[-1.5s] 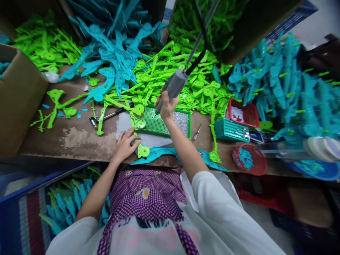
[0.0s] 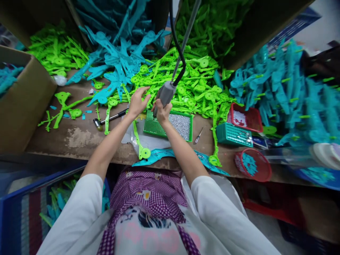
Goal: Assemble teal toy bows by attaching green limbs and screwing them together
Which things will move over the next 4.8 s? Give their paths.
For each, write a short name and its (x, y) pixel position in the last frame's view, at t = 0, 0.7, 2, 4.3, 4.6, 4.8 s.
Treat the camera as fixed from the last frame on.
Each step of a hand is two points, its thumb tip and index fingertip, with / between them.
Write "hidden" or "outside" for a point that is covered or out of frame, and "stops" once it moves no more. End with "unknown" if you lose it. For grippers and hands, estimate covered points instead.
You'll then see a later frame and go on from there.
grey electric screwdriver: (165, 96) (180, 89) (135, 94) (140, 117) (145, 116) (173, 93)
left hand: (151, 93)/(150, 88) (137, 136)/(140, 132) (137, 136)/(139, 133) (142, 143)/(135, 133) (142, 144)/(133, 132) (143, 145)/(133, 132)
right hand: (157, 98)/(154, 102) (168, 94)/(157, 91) (125, 101)/(128, 108) (126, 129)/(132, 131) (135, 124)/(135, 126) (160, 104)/(152, 105)

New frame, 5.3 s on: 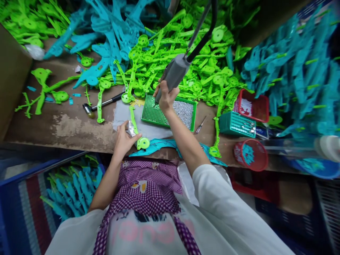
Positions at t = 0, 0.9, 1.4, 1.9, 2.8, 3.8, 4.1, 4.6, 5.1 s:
grey electric screwdriver: (173, 75) (164, 123) (141, 132) (162, 120) (87, 15) stops
teal toy bow with green limbs: (174, 145) (182, 147) (182, 147) (182, 147) (160, 150) (153, 140) stops
left hand: (140, 134)/(129, 121) (142, 137)/(140, 138) unknown
right hand: (161, 81)/(152, 83) (151, 145)/(139, 133) (124, 152)/(133, 147) (140, 135)/(140, 131) (153, 156)/(147, 148) (182, 148)/(184, 146) (156, 155)/(155, 148) (161, 135)/(159, 136) (162, 137)/(159, 134)

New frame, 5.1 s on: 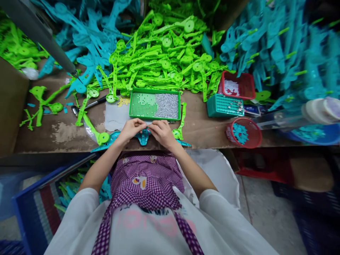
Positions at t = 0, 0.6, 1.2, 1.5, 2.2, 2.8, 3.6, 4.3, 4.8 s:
teal toy bow with green limbs: (143, 135) (143, 135) (143, 134) (145, 136) (145, 132) (156, 130) (151, 130) (175, 124) (175, 124)
left hand: (149, 125)/(144, 126) (143, 133)/(142, 126) (142, 134)/(142, 126) (147, 133)/(149, 128) (166, 140)/(166, 141) (182, 126)/(182, 128) (182, 135)/(184, 130) (200, 120)/(195, 125) (189, 120)/(187, 121)
right hand: (150, 129)/(147, 128) (150, 126)/(148, 127) (163, 130)/(161, 126) (170, 159)/(168, 167) (243, 135)/(230, 138) (182, 130)/(178, 130) (195, 113)/(194, 115) (200, 126)/(199, 119) (194, 121)/(189, 123)

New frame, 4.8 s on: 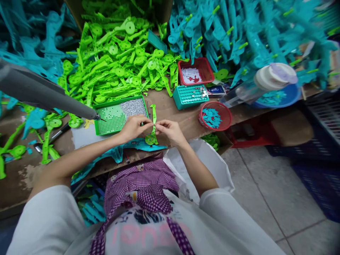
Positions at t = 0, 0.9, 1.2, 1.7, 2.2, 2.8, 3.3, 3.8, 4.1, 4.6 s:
left hand: (152, 126)/(152, 127) (146, 142)/(141, 132) (146, 111)/(149, 114) (159, 141)/(158, 131) (159, 142)/(159, 131) (159, 142)/(158, 131) (158, 141)/(158, 132) (158, 142)/(158, 132) (158, 142)/(158, 132) (160, 116)/(154, 105)
right hand: (156, 127)/(155, 127) (154, 133)/(153, 134) (156, 112)/(156, 113) (157, 117)/(157, 118) (158, 116)/(158, 118) (159, 117)/(159, 118) (158, 117)/(159, 118) (158, 118)/(160, 117) (158, 118)/(159, 113) (157, 117)/(154, 112)

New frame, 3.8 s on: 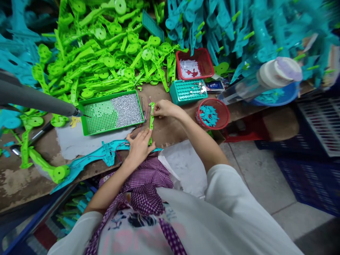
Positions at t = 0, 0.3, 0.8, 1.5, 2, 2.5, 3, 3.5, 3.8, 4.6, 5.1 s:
left hand: (152, 141)/(153, 131) (152, 141)/(153, 131) (155, 114)/(149, 102) (156, 128)/(160, 127) (157, 127)/(160, 128) (148, 129)/(150, 129) (150, 128)/(150, 129) (149, 128)/(149, 129) (149, 129)/(149, 128) (149, 135)/(151, 127) (150, 135)/(150, 128)
right hand: (153, 115)/(155, 115) (153, 116)/(154, 110) (152, 115)/(148, 108) (152, 115)/(149, 109) (151, 115)/(148, 109) (152, 115)/(149, 109) (151, 116)/(149, 109) (153, 129)/(153, 129) (152, 129)/(151, 129) (153, 129)/(153, 131) (153, 130)/(153, 132)

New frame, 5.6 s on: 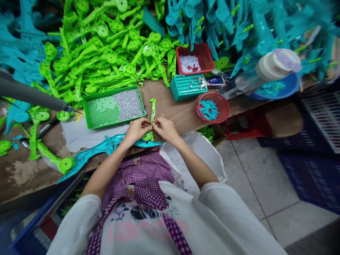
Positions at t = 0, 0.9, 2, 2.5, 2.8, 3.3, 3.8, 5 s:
right hand: (153, 125)/(153, 127) (154, 123)/(155, 124) (154, 112)/(155, 113) (156, 112)/(154, 115) (152, 111)/(153, 114) (156, 112)/(152, 110) (154, 112)/(155, 113) (155, 112)/(155, 112)

